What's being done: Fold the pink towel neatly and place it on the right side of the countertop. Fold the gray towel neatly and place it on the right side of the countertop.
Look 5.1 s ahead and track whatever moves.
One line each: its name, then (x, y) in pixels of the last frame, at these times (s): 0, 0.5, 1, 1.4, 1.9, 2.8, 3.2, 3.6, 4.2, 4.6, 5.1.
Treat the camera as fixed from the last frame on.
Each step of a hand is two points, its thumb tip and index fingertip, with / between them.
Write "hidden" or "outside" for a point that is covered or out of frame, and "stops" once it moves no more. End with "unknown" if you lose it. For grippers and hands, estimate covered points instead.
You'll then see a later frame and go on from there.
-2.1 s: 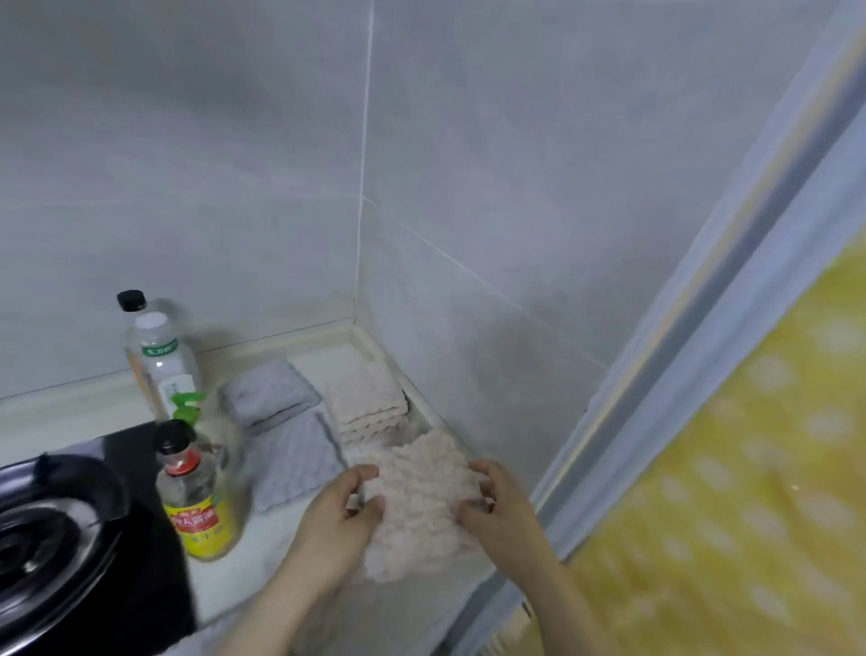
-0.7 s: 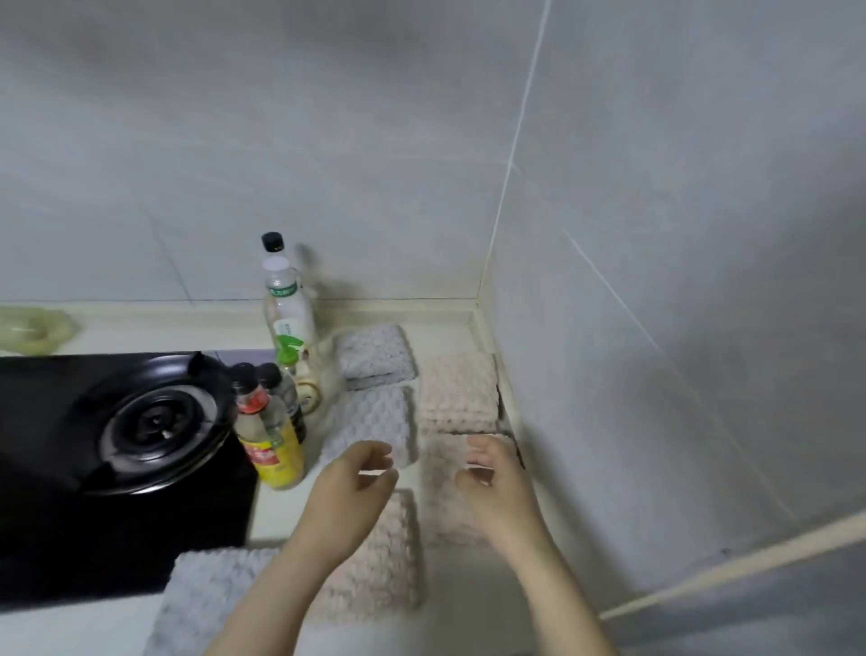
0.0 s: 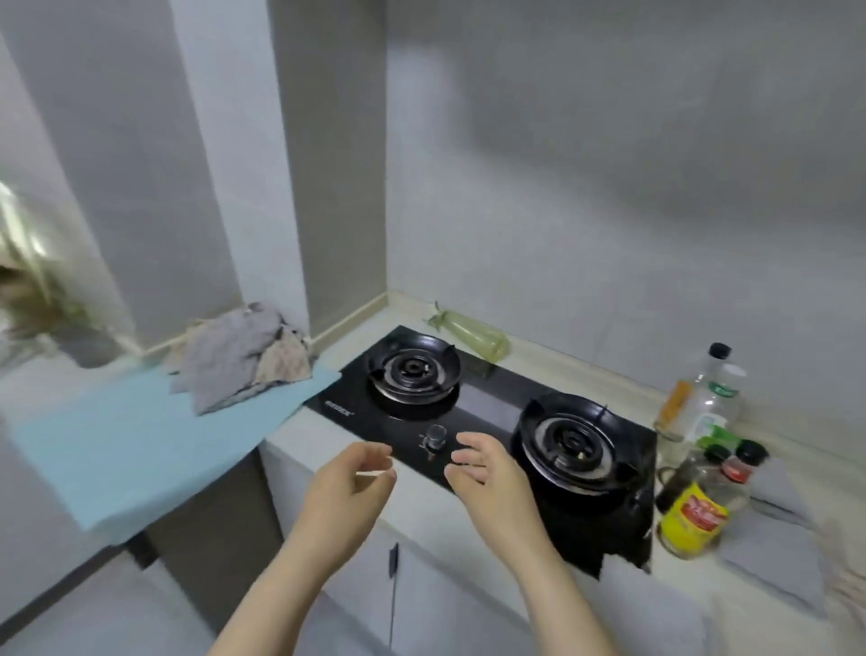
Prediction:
gray textured towel: (227, 354) (227, 354) (227, 354) (227, 354) (227, 354) (229, 349) (197, 340) (106, 350) (64, 401) (146, 361) (205, 356)
left hand: (392, 467)/(397, 447) (141, 413)/(149, 397) (27, 361)/(34, 348) (13, 336)/(22, 325) (98, 333)/(111, 325) (183, 375)/(200, 353) (146, 349)/(158, 351) (41, 307)/(52, 309) (2, 306)/(0, 307) (89, 271)/(96, 282) (167, 285)/(168, 292)
right hand: (448, 465)/(453, 435) (213, 390)/(217, 367) (125, 353)/(134, 336) (106, 357)/(115, 344) (165, 360)/(169, 351) (185, 383)/(206, 372) (164, 369)/(167, 368) (52, 331)/(56, 333) outside/(23, 357) (119, 318)/(113, 339) (202, 318)/(191, 314)

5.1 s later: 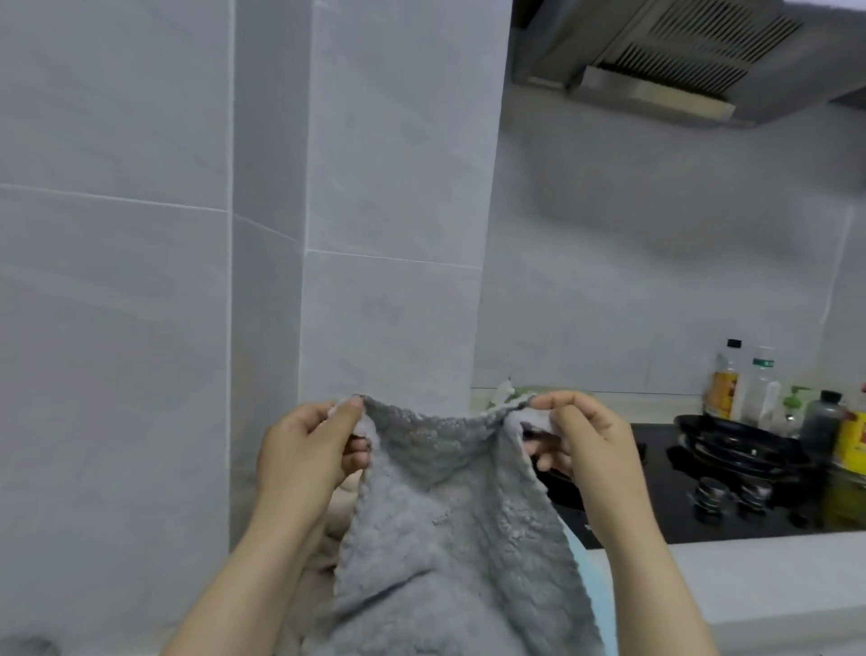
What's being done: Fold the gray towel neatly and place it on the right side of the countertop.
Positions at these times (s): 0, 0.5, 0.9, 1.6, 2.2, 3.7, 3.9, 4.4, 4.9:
gray textured towel: (447, 541) (429, 535) (434, 512) (449, 514) (436, 515) (469, 501) (471, 497) (473, 510) (461, 498)
left hand: (362, 399)/(363, 414) (397, 412)/(403, 418) (398, 403)/(402, 409) (421, 420)/(427, 422) (395, 405)/(395, 415) (456, 449)/(440, 443) (461, 454)/(436, 444) (463, 472)/(446, 445) (423, 443)/(409, 444)
right hand: (555, 413)/(532, 413) (469, 421)/(484, 435) (434, 427)/(458, 432) (431, 420)/(438, 434) (425, 440)/(450, 457) (485, 391)/(485, 400) (501, 380)/(499, 388) (521, 363)/(523, 372) (573, 364)/(574, 379)

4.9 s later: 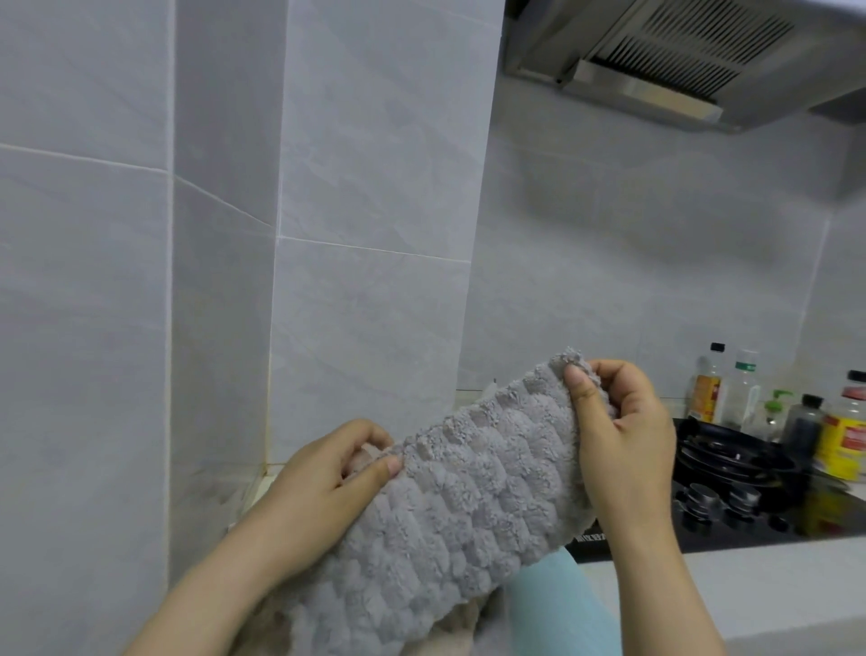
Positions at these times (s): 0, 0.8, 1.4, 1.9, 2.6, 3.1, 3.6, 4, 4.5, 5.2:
gray textured towel: (447, 514) (445, 536) (444, 537) (453, 531) (461, 501) (448, 513) (402, 513) (389, 523) (392, 525) (392, 509)
left hand: (405, 453)/(389, 454) (373, 461)/(397, 472) (409, 470)/(408, 485) (396, 493)/(364, 505) (350, 440)/(326, 471) (349, 432)/(323, 461) (387, 441)/(377, 422) (393, 451)/(392, 442) (394, 450)/(392, 438) (328, 402)/(330, 399)
right hand: (574, 365)/(574, 382) (579, 394)/(578, 405) (582, 398)/(580, 409) (577, 399)/(575, 411) (609, 399)/(602, 409) (578, 403)/(577, 422) (429, 440)/(437, 444) (415, 462)/(412, 428) (402, 452)/(418, 435) (428, 419)/(459, 424)

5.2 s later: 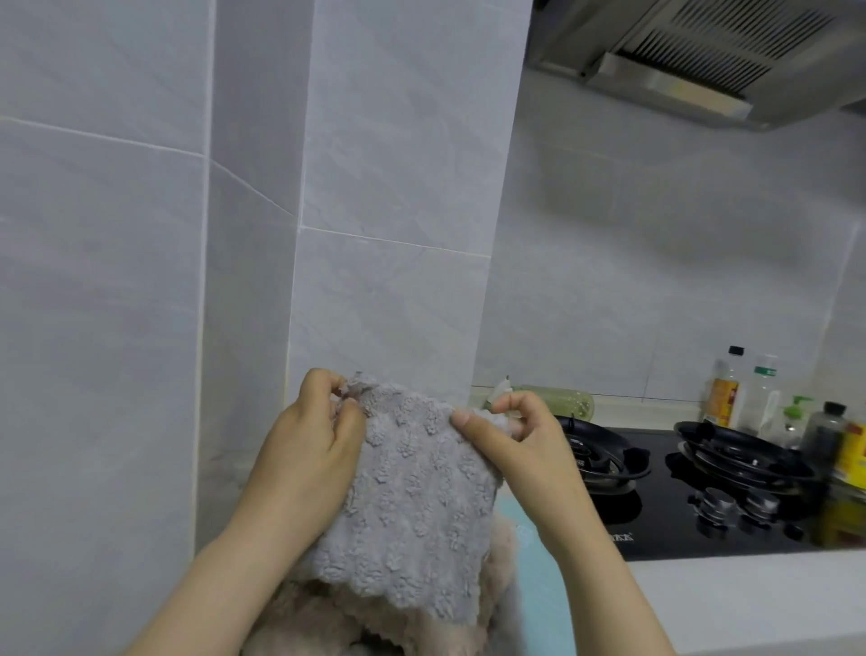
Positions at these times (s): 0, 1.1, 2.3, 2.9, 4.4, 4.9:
gray textured towel: (413, 500) (538, 359) outside outside (825, 406) (784, 426)
left hand: (351, 392)/(353, 389) (449, 296)/(462, 292) outside outside (827, 410)/(795, 397) (790, 431)/(759, 419)
right hand: (450, 412)/(479, 419) (578, 330)/(563, 348) outside outside (825, 406)/(808, 402) (785, 427)/(773, 424)

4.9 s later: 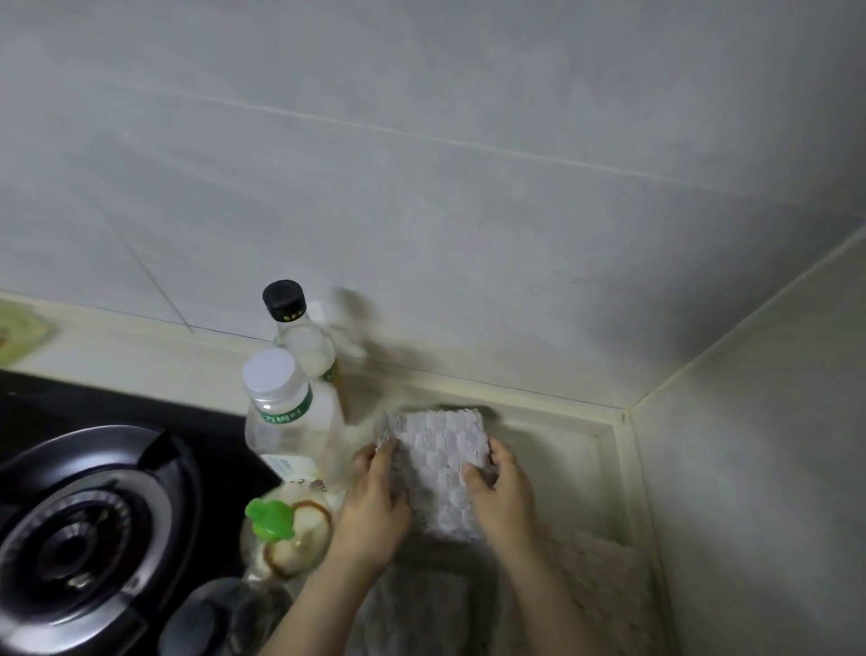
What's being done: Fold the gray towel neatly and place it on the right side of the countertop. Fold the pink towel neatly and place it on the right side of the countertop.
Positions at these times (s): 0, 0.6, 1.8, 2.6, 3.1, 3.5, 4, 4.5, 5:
gray textured towel: (436, 471) (444, 497) hidden hidden hidden hidden hidden hidden hidden
left hand: (398, 497)/(394, 436) (420, 499)/(408, 442) unknown
right hand: (466, 463)/(484, 436) (502, 483)/(513, 449) unknown

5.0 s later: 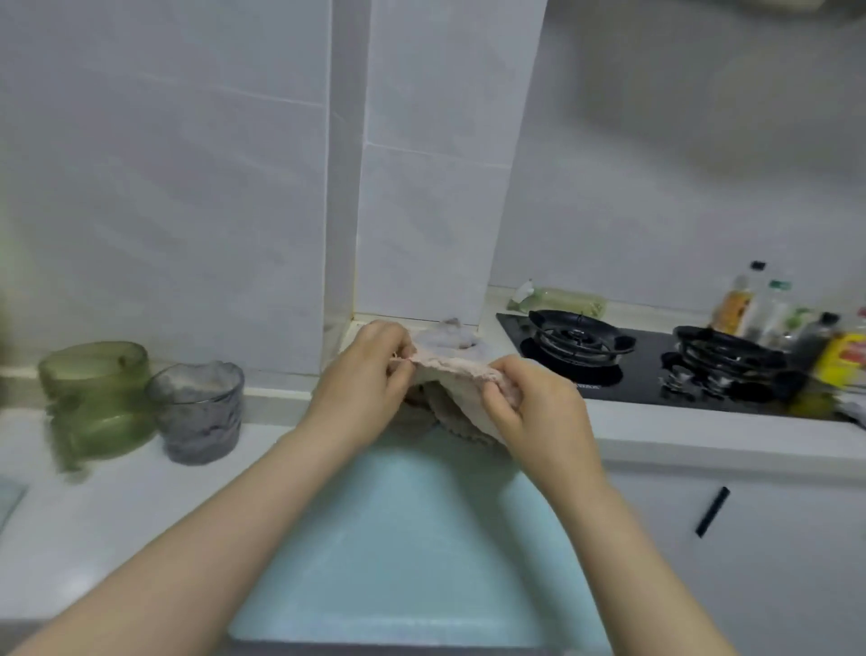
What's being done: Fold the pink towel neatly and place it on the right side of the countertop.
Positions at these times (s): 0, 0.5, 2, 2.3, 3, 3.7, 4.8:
pink textured towel: (449, 379) (458, 439) (451, 386) (439, 385) (451, 382) (438, 368) (448, 373)
left hand: (407, 362)/(409, 360) (390, 317)/(386, 326) (452, 287)/(463, 283) (441, 278)/(450, 278) (456, 265)/(460, 274) (416, 260)/(422, 267) (469, 267)/(463, 272)
right hand: (489, 380)/(499, 397) (580, 299)/(589, 330) (475, 299)/(463, 273) (468, 278)/(468, 283) (463, 272)/(467, 281) (485, 275)/(491, 287) (479, 264)/(480, 275)

